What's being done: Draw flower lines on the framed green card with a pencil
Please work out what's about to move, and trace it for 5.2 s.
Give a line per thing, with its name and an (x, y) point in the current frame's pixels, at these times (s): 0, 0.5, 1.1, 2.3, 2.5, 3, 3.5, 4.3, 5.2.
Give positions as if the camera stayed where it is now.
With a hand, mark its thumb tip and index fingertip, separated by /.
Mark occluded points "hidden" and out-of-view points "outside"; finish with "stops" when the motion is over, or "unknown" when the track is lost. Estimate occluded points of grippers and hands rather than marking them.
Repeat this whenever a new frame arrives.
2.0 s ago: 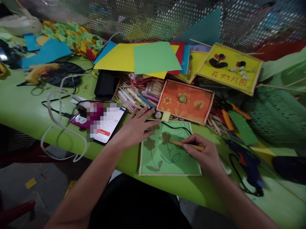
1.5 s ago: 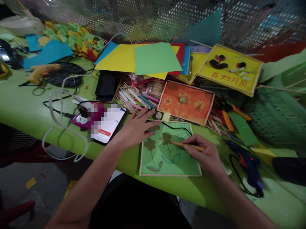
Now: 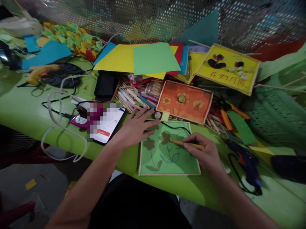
yellow-orange pencil: (187, 144) (188, 145) (188, 145) (188, 146) (189, 142) (188, 141) (186, 142) (198, 136) (202, 130)
right hand: (183, 144)/(184, 143) (183, 145)/(184, 145) (183, 144)/(184, 144) (184, 145)/(185, 146) (185, 142)/(186, 142) (184, 141)/(186, 142) (183, 141)/(184, 142) (197, 136)/(199, 134) (201, 134)/(205, 129)

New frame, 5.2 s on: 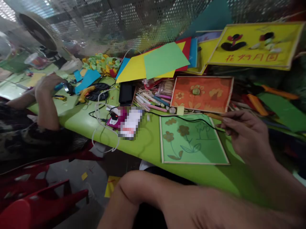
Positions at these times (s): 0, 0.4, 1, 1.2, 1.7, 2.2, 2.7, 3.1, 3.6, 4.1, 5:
yellow-orange pencil: (221, 118) (219, 117) (215, 123) (219, 122) (218, 124) (216, 124) (216, 125) (215, 124) (215, 124) (221, 121) (216, 122)
framed green card with flower drawing: (190, 139) (190, 139) (186, 140) (178, 147) (176, 148) stops
right hand: (220, 122)/(225, 116) (220, 119)/(223, 117) (212, 123)/(212, 122) (214, 121)/(214, 119) (212, 125)/(214, 123) (210, 124)/(211, 124) (211, 125)/(212, 125) (210, 125)/(211, 124) (209, 125)/(212, 124) (215, 121)/(222, 120) (209, 121)/(211, 122)

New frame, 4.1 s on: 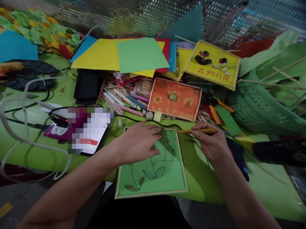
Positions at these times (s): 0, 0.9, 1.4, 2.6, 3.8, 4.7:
yellow-orange pencil: (196, 131) (190, 131) (190, 131) (192, 133) (190, 132) (189, 132)
right hand: (191, 131)/(195, 129) (184, 130)/(185, 130) (184, 130)/(185, 131) (186, 131)/(188, 133) (184, 129)/(185, 132) (184, 130)/(185, 132)

